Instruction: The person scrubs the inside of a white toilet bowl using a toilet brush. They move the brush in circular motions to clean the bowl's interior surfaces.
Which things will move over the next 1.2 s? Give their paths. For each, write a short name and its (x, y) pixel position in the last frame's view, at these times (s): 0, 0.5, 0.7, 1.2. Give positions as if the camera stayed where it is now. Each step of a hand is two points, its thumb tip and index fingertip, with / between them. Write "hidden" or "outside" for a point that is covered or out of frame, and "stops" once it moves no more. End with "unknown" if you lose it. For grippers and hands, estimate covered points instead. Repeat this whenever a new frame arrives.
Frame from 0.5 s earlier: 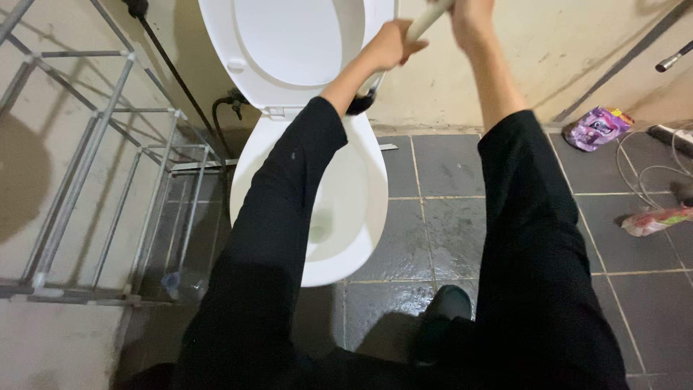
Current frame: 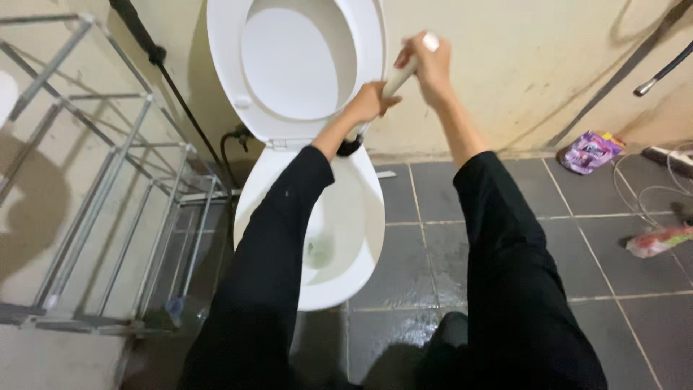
toilet brush with white handle and black bristles: (388, 91) (383, 92) (391, 71) (306, 92)
left hand: (402, 94)/(391, 94) (398, 96)/(386, 99) (405, 77)/(391, 83) (326, 97)/(318, 94)
right hand: (413, 28)/(408, 38) (403, 37)/(399, 50) (402, 13)/(405, 29) (333, 42)/(335, 54)

